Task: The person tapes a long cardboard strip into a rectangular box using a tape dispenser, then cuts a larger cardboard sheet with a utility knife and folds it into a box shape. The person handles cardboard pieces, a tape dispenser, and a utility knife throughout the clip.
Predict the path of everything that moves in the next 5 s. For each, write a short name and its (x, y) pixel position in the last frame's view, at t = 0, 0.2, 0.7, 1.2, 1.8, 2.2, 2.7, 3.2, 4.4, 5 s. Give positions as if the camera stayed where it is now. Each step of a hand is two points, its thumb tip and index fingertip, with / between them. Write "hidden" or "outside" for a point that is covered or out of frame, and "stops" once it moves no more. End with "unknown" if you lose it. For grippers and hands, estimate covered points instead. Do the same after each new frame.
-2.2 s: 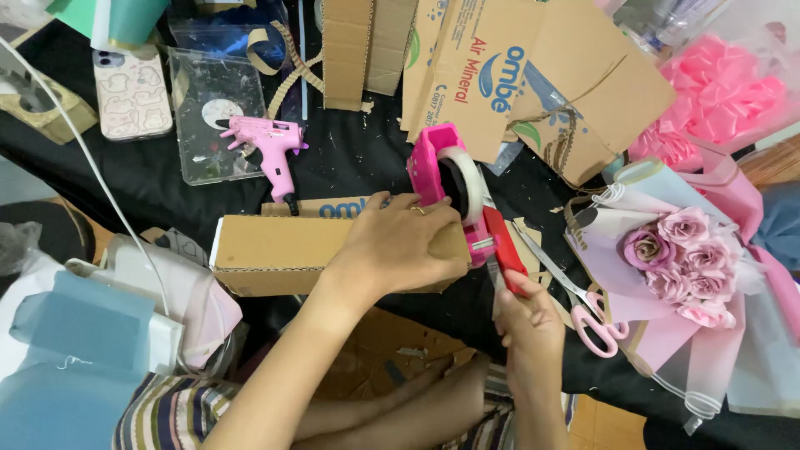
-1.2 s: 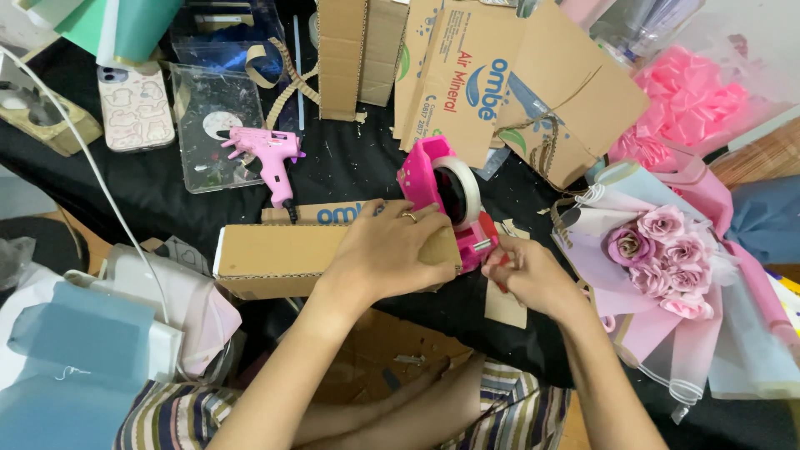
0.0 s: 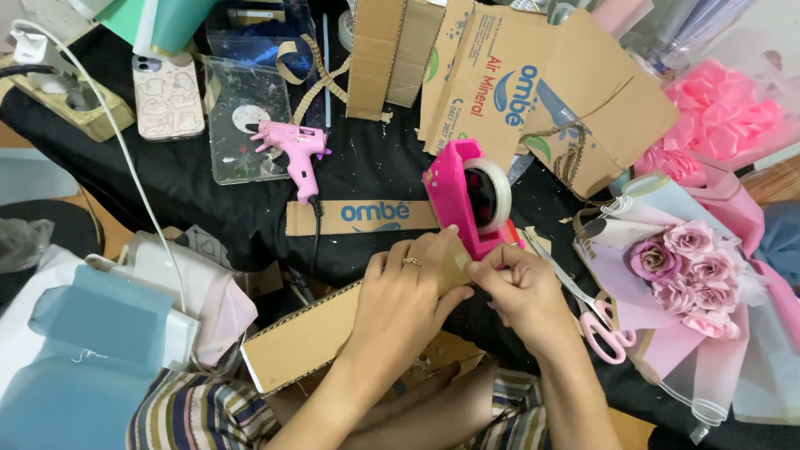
long cardboard box with white foam core: (350, 318) (352, 317) (351, 317) (352, 315) (353, 309) (351, 299) (346, 287) (349, 283) (341, 288) (339, 286)
short piece of clear tape: (461, 261) (461, 260) (460, 259) (463, 258) (475, 278) (467, 257) hidden hidden hidden hidden
left hand: (480, 288)/(445, 242) (469, 289)/(457, 225) (472, 288)/(454, 242) (470, 288)/(449, 240) (470, 286)/(454, 240) (472, 274)/(452, 234) (466, 263)/(451, 231) (464, 266)/(449, 232) (471, 275)/(456, 215) (469, 276)/(450, 215)
right hand: (474, 269)/(474, 280) (472, 267)/(474, 278) (471, 262)/(489, 283) (473, 260)/(484, 283) (485, 296)/(491, 270) (465, 279)/(462, 258) (462, 260)/(457, 260) (454, 277)/(453, 271) (452, 285)/(455, 289) (452, 287)/(456, 289)

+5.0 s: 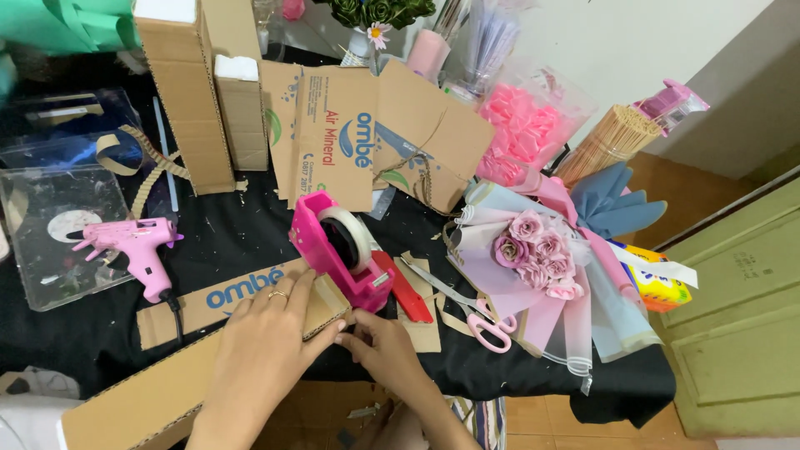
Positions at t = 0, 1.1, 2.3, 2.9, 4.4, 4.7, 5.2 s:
long cardboard box with white foam core: (206, 380) (207, 377) (238, 345) (207, 347) (232, 316) stops
left hand: (343, 323)/(309, 270) (336, 332)/(311, 270) (94, 449)/(118, 380) (90, 431)/(74, 398) (210, 418)/(188, 419) (221, 424)/(206, 421) (232, 423)/(216, 412)
right hand: (336, 337)/(342, 337) (334, 337)/(335, 334) (343, 330)/(363, 341) (352, 332)/(345, 318) (362, 247)/(372, 262) (368, 244)/(380, 256) (387, 273)/(397, 272)

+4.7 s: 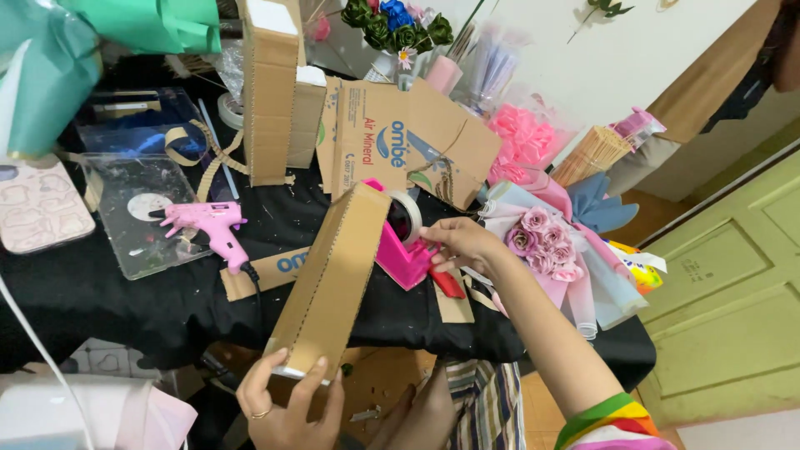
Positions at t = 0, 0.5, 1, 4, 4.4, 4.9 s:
short piece of clear tape: hidden hidden hidden (439, 299) (372, 340) (328, 348)
left hand: (327, 372)/(323, 363) (333, 372)/(326, 359) (336, 371)/(333, 359) (334, 357)/(316, 346) (343, 357)/(322, 339) (342, 359)/(317, 335)
right hand: (419, 231)/(428, 241) (437, 255)/(448, 253) (455, 290)/(472, 291) (455, 303)/(463, 305) (392, 337)/(403, 340) (336, 339)/(354, 344)

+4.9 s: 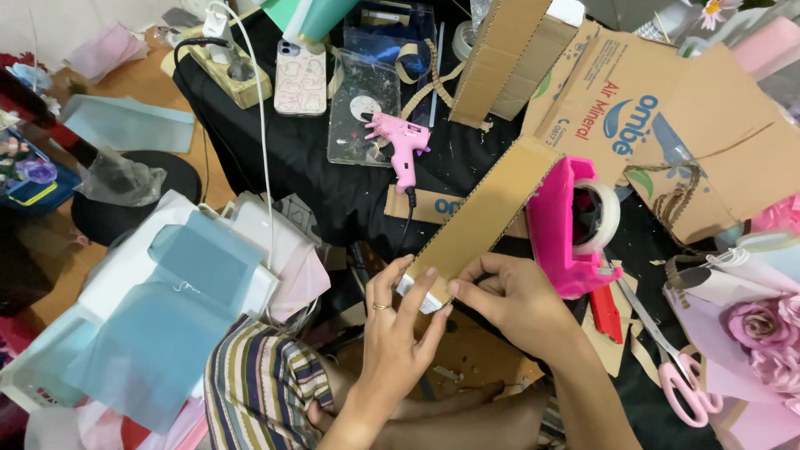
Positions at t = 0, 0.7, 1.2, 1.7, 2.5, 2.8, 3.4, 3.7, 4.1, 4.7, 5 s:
long cardboard box with white foam core: (480, 222) (482, 222) (480, 222) (462, 212) (455, 208) (455, 206) (444, 207) (446, 203) (464, 216) (471, 209) (471, 209)
short piece of clear tape: (439, 289) (441, 290) (439, 292) (439, 297) (413, 293) hidden hidden hidden hidden hidden hidden
left hand: (445, 305)/(433, 270) (447, 306)/(440, 270) (443, 306)/(442, 272) (423, 292)/(409, 255) (410, 290)/(391, 248) (414, 294)/(390, 252) (391, 282)/(361, 244) (411, 292)/(373, 252) (451, 309)/(472, 289) (578, 319)/(584, 300) (590, 286)/(580, 263)
right hand: (450, 285)/(463, 300) (451, 285)/(462, 302) (450, 286)/(462, 303) (454, 304)/(460, 287) (428, 290)/(452, 287) (428, 289)/(450, 286) (459, 306)/(472, 311) (606, 283)/(621, 274) (616, 259)/(615, 261) (603, 254)/(613, 241) (617, 266)/(638, 253)

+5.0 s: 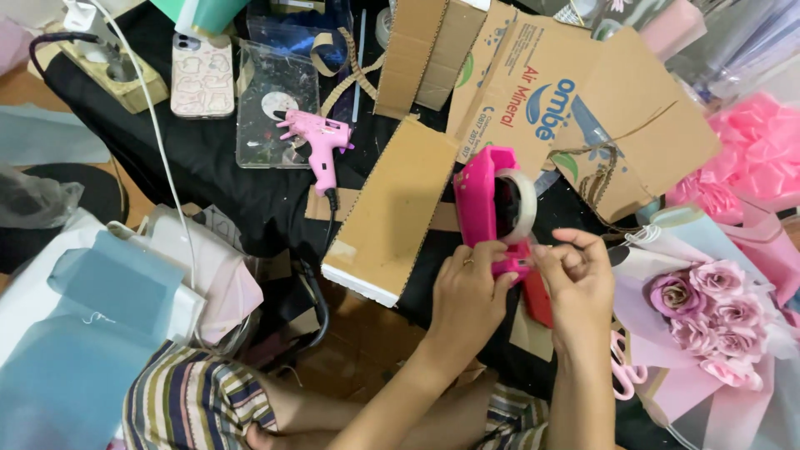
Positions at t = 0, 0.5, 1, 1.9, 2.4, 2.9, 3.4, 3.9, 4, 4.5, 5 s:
long cardboard box with white foam core: (391, 210) (391, 210) (391, 210) (391, 210) (391, 210) (391, 210) (391, 210) (391, 210) (391, 210) (398, 196) (405, 194)
long strip of clear tape: (530, 245) (563, 327) (511, 324) (374, 287) (359, 257) (365, 255) (364, 261) (361, 268) stops
left hand: (515, 273)/(503, 251) (509, 270)/(503, 275) (526, 271)/(505, 293) (330, 264)/(330, 262) (301, 237)/(306, 249) (312, 237)/(315, 245) (313, 241)/(319, 257) (313, 243)/(317, 267) (314, 244)/(317, 269) stops
right hand: (540, 250)/(559, 235) (556, 348)/(553, 346) (511, 347)/(516, 336) (419, 308)/(425, 294) (405, 267)/(420, 259) (413, 265)/(430, 261) (410, 274)/(424, 266) (409, 285)/(421, 274) (409, 285)/(421, 275) (406, 286)/(418, 280) (405, 289)/(419, 296)

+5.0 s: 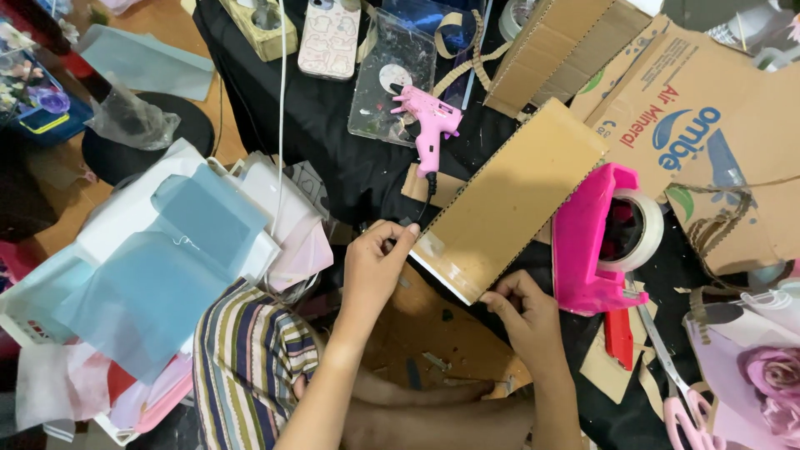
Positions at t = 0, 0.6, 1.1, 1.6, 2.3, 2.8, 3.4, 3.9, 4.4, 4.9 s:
long cardboard box with white foam core: (508, 200) (512, 203) (513, 199) (510, 196) (508, 198) (510, 198) (546, 226) (514, 323) (483, 331) (498, 338)
left hand: (414, 231)/(412, 255) (416, 230)/(414, 253) (424, 235)/(416, 263) (425, 237)/(415, 224) (425, 238)/(411, 225) (424, 242)/(432, 246) (428, 257)/(471, 230) (434, 332)/(454, 259) (497, 349)/(453, 246) (511, 374)/(467, 264)
right hand: (485, 295)/(497, 306) (482, 300)/(493, 310) (495, 277)/(509, 302) (499, 273)/(512, 300) (500, 273)/(511, 299) (504, 278)/(511, 301) (651, 336)/(619, 260) (573, 341)/(623, 278) (520, 357)/(555, 275) (625, 306)/(537, 264)

